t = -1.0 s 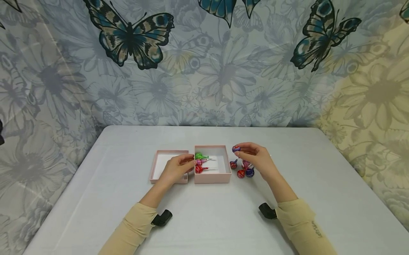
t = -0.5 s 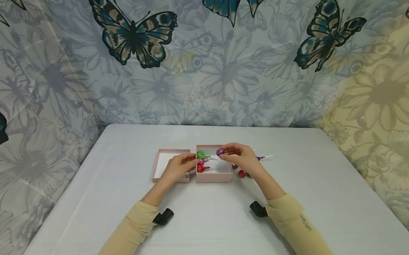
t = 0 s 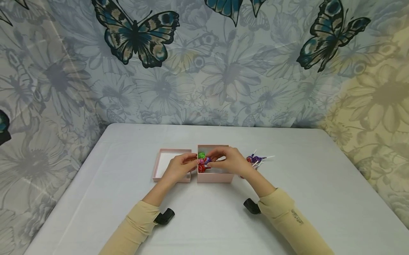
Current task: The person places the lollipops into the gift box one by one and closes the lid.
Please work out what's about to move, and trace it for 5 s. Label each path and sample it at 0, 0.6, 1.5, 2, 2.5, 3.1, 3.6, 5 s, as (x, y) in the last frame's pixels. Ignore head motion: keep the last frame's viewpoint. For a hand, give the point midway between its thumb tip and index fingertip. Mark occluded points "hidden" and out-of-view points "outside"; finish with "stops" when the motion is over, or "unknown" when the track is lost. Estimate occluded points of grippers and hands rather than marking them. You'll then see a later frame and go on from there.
purple lollipop: (208, 161) (205, 169) hidden hidden hidden hidden hidden hidden
right hand: (212, 162) (210, 171) (208, 174) (208, 172) (219, 156) (249, 145) (265, 148) (264, 159)

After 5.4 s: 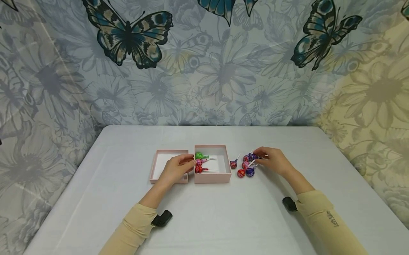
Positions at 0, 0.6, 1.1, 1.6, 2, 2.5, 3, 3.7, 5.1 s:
purple lollipop: (252, 157) (253, 150) (249, 148) (239, 147) (229, 143) (216, 145) (213, 149) (208, 158) (205, 163)
right hand: (260, 157) (261, 150) (257, 147) (247, 147) (237, 144) (223, 145) (220, 149) (213, 159) (211, 164)

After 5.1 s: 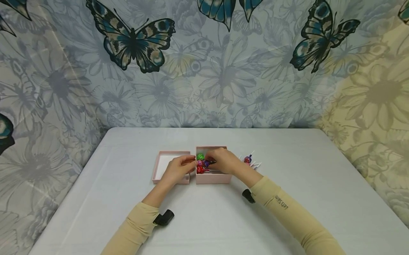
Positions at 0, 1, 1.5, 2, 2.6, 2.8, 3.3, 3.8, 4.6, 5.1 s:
dark blue lollipop: (251, 173) (251, 173) (251, 173) (251, 173) (251, 173) (251, 173) (252, 173) (251, 170) (246, 159) (234, 151)
right hand: (212, 165) (233, 147) (256, 150) (263, 157) (262, 168) (260, 173) (258, 176) (257, 172) (252, 160) (240, 153)

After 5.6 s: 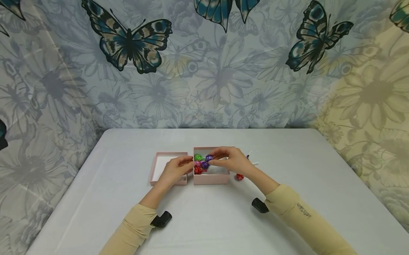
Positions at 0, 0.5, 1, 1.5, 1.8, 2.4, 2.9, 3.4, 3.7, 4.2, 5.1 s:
dark blue lollipop: (209, 158) (206, 170) stops
right hand: (215, 159) (212, 171) (212, 173) (212, 173) (211, 170) (222, 156) (235, 155) (246, 159) (248, 162) (246, 169) (246, 178)

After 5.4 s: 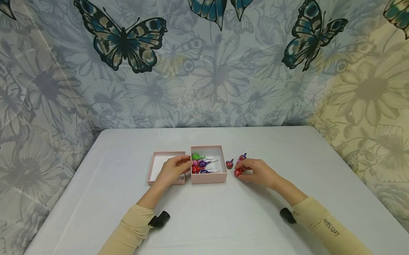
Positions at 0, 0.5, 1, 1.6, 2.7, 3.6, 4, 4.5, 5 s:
red lollipop: (238, 173) (237, 168) (234, 157) (217, 149) (205, 157) stops
right hand: (243, 175) (243, 169) (239, 158) (223, 149) (209, 158) (208, 159) (210, 156) (218, 151) (228, 149)

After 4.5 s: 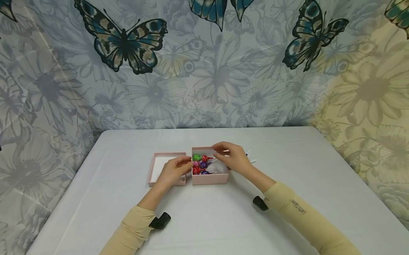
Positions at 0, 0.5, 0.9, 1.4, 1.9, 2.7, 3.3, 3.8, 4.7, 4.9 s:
pink lollipop: (240, 166) (240, 166) (240, 166) (240, 166) (240, 166) (241, 165) (242, 165) (241, 162) (234, 152) (228, 150)
right hand: (219, 152) (228, 149) (241, 153) (251, 154) (252, 158) (247, 167) (247, 167) (247, 164) (241, 152) (234, 151)

